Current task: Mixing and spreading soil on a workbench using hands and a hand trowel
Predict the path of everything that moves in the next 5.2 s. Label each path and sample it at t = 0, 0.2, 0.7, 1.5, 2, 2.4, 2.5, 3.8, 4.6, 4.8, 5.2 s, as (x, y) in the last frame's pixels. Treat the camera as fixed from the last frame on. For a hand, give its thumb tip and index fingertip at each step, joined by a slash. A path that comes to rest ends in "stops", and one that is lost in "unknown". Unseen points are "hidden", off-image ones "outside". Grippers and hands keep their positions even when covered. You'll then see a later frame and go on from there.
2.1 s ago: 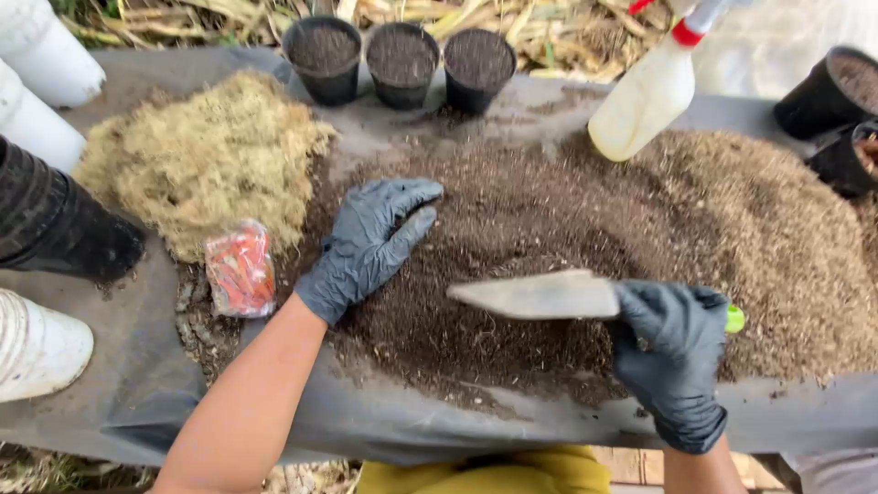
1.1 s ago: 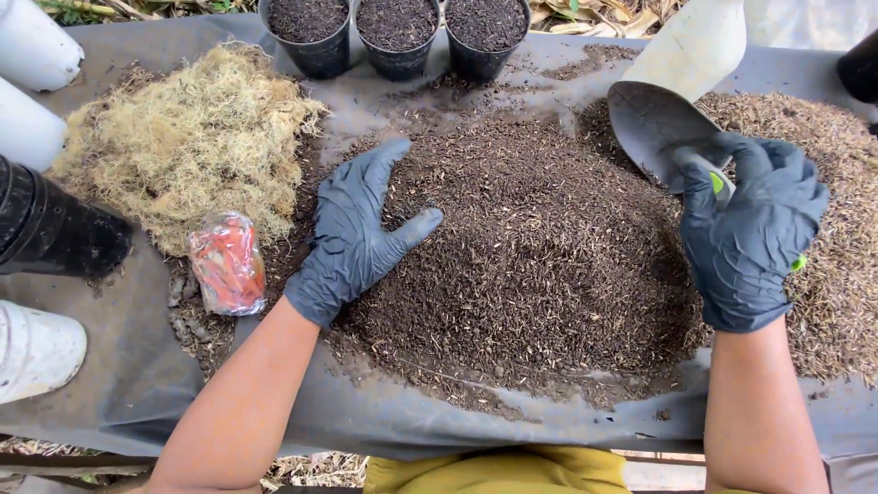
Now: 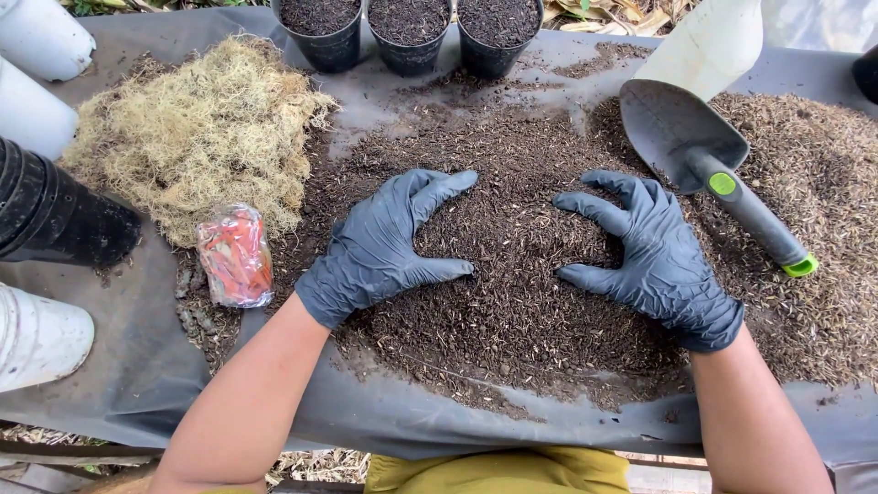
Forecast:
pile of dark potting soil: (513, 257) (514, 255) (513, 254) (511, 257) (519, 260) (518, 254) (518, 254) (514, 253) (485, 261) (490, 257) (483, 259)
left hand: (472, 271)/(473, 174) (471, 271)/(473, 173) (470, 270)/(471, 175) (441, 230)/(455, 188) (419, 218)/(430, 195) (430, 203)/(411, 183) (421, 197)/(413, 198) (431, 227)/(439, 174) (418, 204)/(425, 151) (422, 193)/(412, 137) (414, 183)/(394, 109)
right hand: (561, 270)/(559, 202) (561, 269)/(560, 200) (561, 269)/(560, 199) (574, 259)/(568, 213) (627, 210)/(635, 191) (645, 203)/(666, 204) (651, 199)/(669, 204) (630, 198)/(607, 180) (493, 176)/(466, 152) (472, 127)/(471, 107) (437, 190)/(415, 154)

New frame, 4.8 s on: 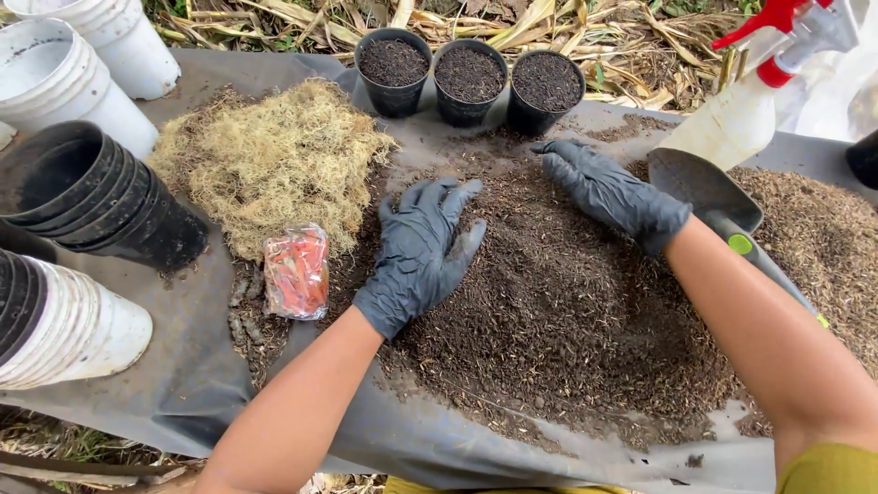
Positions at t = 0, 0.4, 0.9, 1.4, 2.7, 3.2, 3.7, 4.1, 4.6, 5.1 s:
pile of dark potting soil: (542, 291) (539, 292) (544, 291) (557, 291) (566, 290) (563, 288) (558, 289) (570, 288) (568, 285) (575, 290)
left hand: (485, 228)/(479, 179) (489, 218)/(473, 154) (503, 267)/(505, 228) (480, 237)/(501, 208) (511, 226)/(488, 185) (473, 223)/(479, 219) (516, 289)/(515, 216) (476, 241)/(487, 171) (492, 273)/(433, 190) (490, 216)/(485, 162)
right hand: (538, 176)/(531, 158) (500, 227)/(477, 194) (624, 277)/(578, 258) (651, 237)/(671, 228) (647, 245)/(628, 244) (642, 243)/(629, 240) (601, 310)/(584, 240) (669, 255)/(687, 229) (672, 331)/(683, 232) (678, 252)/(668, 198)

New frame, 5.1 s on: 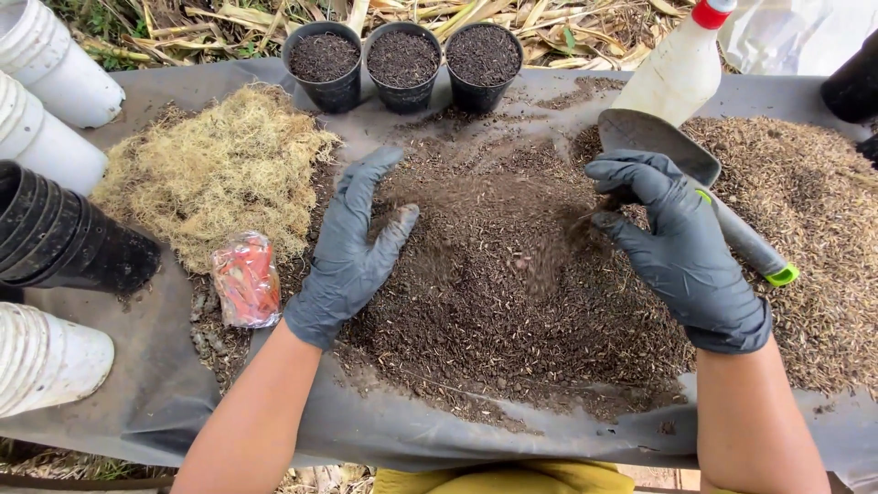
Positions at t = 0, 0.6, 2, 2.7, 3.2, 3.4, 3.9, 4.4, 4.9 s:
pile of dark potting soil: (505, 273) (500, 278) (488, 277) (487, 280) (478, 283) (480, 283) (465, 287) (477, 281) (485, 281)
left hand: (410, 208)/(397, 153) (363, 168)/(411, 170) (384, 190)/(373, 159) (410, 190)/(369, 139) (379, 178)/(360, 149) (377, 176)/(350, 143) (396, 212)/(382, 156) (409, 202)/(397, 163) (457, 258)/(471, 213)
right hand: (610, 221)/(588, 167) (581, 206)/(571, 192) (470, 165)/(457, 142) (454, 191)/(469, 159) (438, 112)/(436, 123) (434, 155)/(421, 150) (452, 160)/(432, 127) (469, 167)/(452, 167) (545, 268)/(518, 251)

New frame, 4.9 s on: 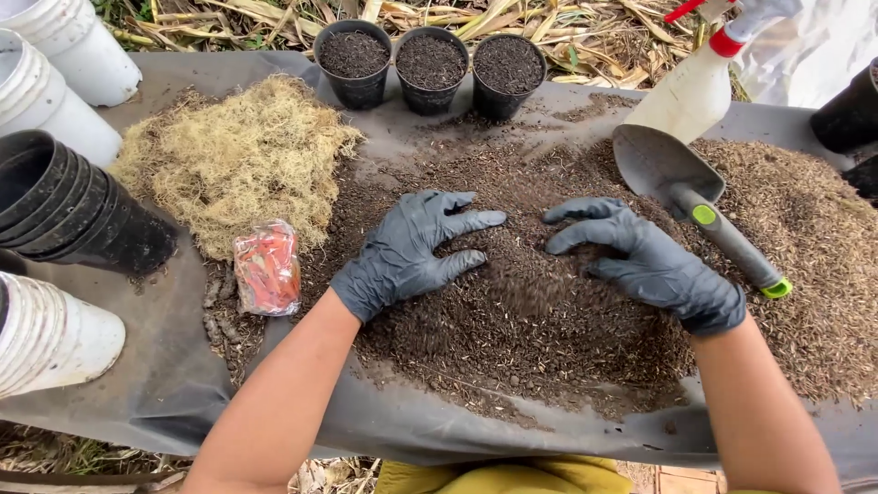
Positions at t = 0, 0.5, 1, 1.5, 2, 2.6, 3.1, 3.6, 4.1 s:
pile of dark potting soil: (512, 277) (532, 271) (530, 272) (532, 274) (526, 271) (527, 276) (538, 278) (531, 276) (533, 270)
left hand: (487, 254)/(502, 211) (479, 223)/(483, 214) (498, 286)/(504, 208) (493, 245)/(515, 220) (466, 230)/(484, 210) (490, 258)/(504, 222) (443, 351)/(418, 211) (488, 304)/(490, 227) (472, 192)/(466, 158)
right hand: (570, 268)/(545, 250) (636, 221)/(615, 211) (563, 281)/(558, 243) (549, 295)/(521, 269) (557, 283)/(544, 248) (588, 262)/(550, 249) (645, 324)/(649, 213) (574, 272)/(581, 206) (660, 215)/(673, 180)

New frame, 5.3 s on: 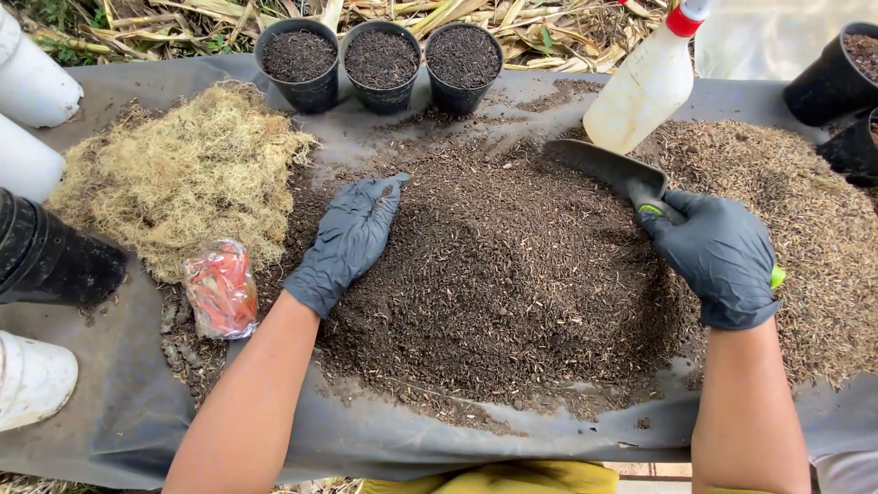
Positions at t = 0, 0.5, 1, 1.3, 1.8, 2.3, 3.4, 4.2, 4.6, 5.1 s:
gray hand trowel with green accents: (641, 189) (601, 157) (482, 156) (546, 198) (671, 186) (642, 203) (614, 173) (583, 191) (609, 221) (621, 200)
pile of dark potting soil: (494, 274) (485, 282) (478, 279) (476, 279) (494, 273) stops
left hand: (394, 191)/(408, 174) (381, 182)/(389, 158) (381, 175)/(368, 160) (408, 203)/(432, 166) (414, 244)/(418, 219) (408, 204)/(395, 162) (412, 203)/(400, 169) (414, 194)/(434, 173) (455, 238)/(475, 192) (449, 286)/(460, 238)
right hand: (632, 197)/(655, 195) (592, 162)/(607, 149) (494, 179)/(487, 159) (563, 208)/(540, 178) (665, 198)/(687, 222) (639, 211)/(649, 204) (614, 175)/(617, 153) (573, 204)/(588, 201) (630, 231)/(603, 218) (625, 221)/(620, 198)

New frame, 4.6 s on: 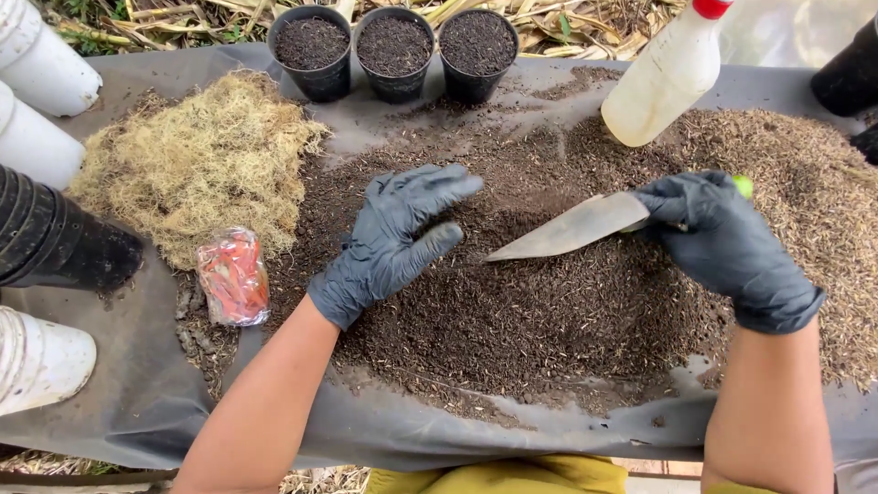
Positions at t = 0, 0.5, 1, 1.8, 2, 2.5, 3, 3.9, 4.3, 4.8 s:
gray hand trowel with green accents: (620, 213) (634, 192) (609, 195) (623, 173) (623, 173) (643, 163) stops
left hand: (457, 227)/(480, 182) (453, 278)/(465, 229) (449, 246)/(462, 191) (466, 286)/(471, 226) (461, 235)/(464, 219) (395, 172)/(404, 141) (413, 186)/(410, 151) (417, 189)/(399, 148) (414, 189)/(399, 154) (414, 192)/(405, 162)
right hand: (642, 223)/(614, 209) (638, 214)/(633, 189) (623, 215)/(603, 193) (621, 189)/(616, 166) (630, 202)/(621, 170) (644, 200)/(653, 176) (582, 223)/(575, 190) (552, 209)/(534, 174) (577, 204)/(588, 171) (567, 189)/(587, 187)

